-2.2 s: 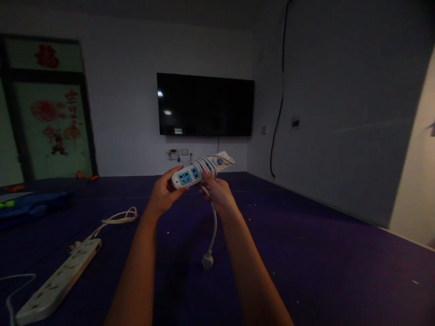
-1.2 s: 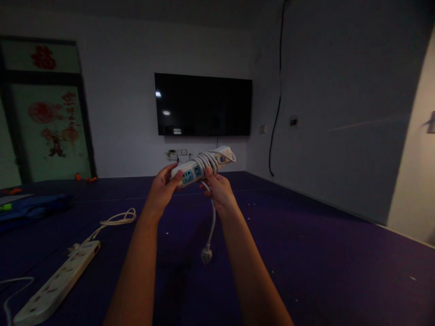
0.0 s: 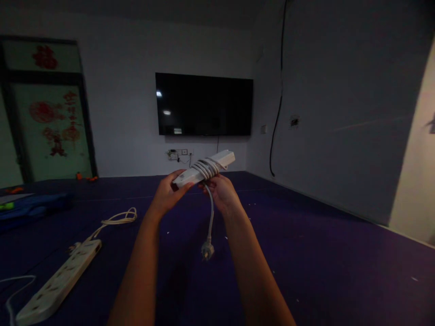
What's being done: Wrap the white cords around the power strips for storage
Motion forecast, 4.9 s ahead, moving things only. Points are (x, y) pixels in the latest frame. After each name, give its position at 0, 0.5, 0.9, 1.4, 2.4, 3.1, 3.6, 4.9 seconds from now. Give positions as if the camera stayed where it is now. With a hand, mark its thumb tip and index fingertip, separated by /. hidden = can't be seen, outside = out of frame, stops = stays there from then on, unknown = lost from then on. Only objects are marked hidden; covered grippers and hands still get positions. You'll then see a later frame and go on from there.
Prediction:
white power strip with blue sockets: (203, 170) (201, 167) (204, 168) (208, 168) (206, 170) (215, 168) (209, 169) (228, 182)
left hand: (194, 183)/(189, 173) (191, 185)/(185, 168) (192, 185)/(192, 165) (199, 185)/(197, 165) (188, 180)/(187, 172) (195, 173)/(195, 175) (196, 179)/(187, 167) (227, 198)/(214, 195)
right hand: (205, 180)/(206, 174) (205, 172)/(202, 176) (205, 172)/(204, 176) (209, 167)/(207, 176) (208, 169)/(203, 172) (212, 165)/(211, 169) (209, 172)/(203, 178) (245, 174)/(239, 179)

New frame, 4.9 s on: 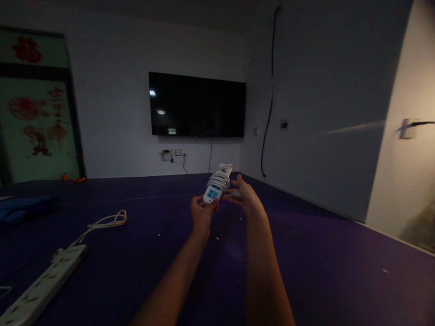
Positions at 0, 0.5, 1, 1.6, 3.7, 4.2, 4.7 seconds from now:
white power strip with blue sockets: (218, 184) (239, 221) (234, 219) (241, 218) hidden hidden (237, 219)
left hand: (217, 199)/(205, 196) (250, 228)/(236, 232) unknown
right hand: (235, 176)/(229, 181) (245, 204)/(246, 204) (250, 207)/(250, 214) (257, 218)/(261, 221) unknown

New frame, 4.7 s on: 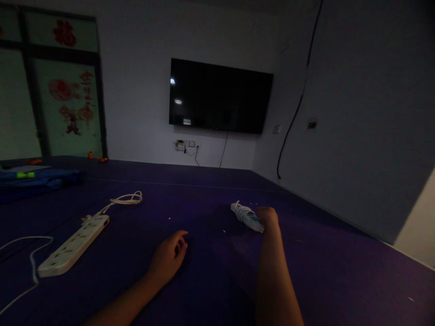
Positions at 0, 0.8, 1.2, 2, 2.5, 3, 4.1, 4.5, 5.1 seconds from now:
large white power strip with looped cord: (77, 244) (77, 244) (77, 244) (77, 244) (77, 244) (77, 244) (77, 244) (72, 240) (119, 222)
left hand: (185, 245)/(189, 236) (180, 241)/(185, 237) (185, 245)/(190, 238) (186, 247)/(190, 245) (186, 247)/(191, 246) (186, 248)/(191, 247) (129, 202)/(122, 198) (115, 207)/(115, 210) (136, 180)/(136, 184)
right hand: (258, 207)/(260, 206) (195, 228)/(195, 230) (191, 240)/(195, 250) (190, 242)/(193, 251) (190, 243)/(192, 250) (190, 243)/(186, 241) (193, 239)/(190, 237) stops

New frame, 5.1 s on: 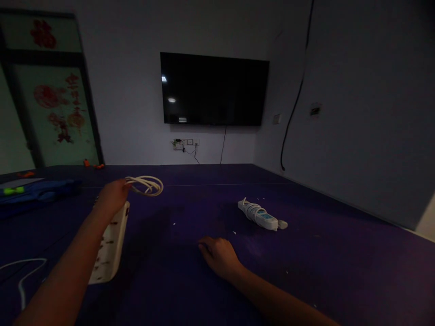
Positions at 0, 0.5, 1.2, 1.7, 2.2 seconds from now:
large white power strip with looped cord: (111, 244) hidden (174, 255) (158, 250) (184, 257)
left hand: (131, 187)/(132, 192) (189, 160)/(190, 169) (178, 163)/(179, 172) (174, 167)/(174, 173) (189, 168)/(189, 176)
right hand: (201, 246)/(197, 245) (259, 197)/(247, 188) (203, 174)/(216, 147) (200, 172)/(205, 160) (219, 159)/(227, 153)

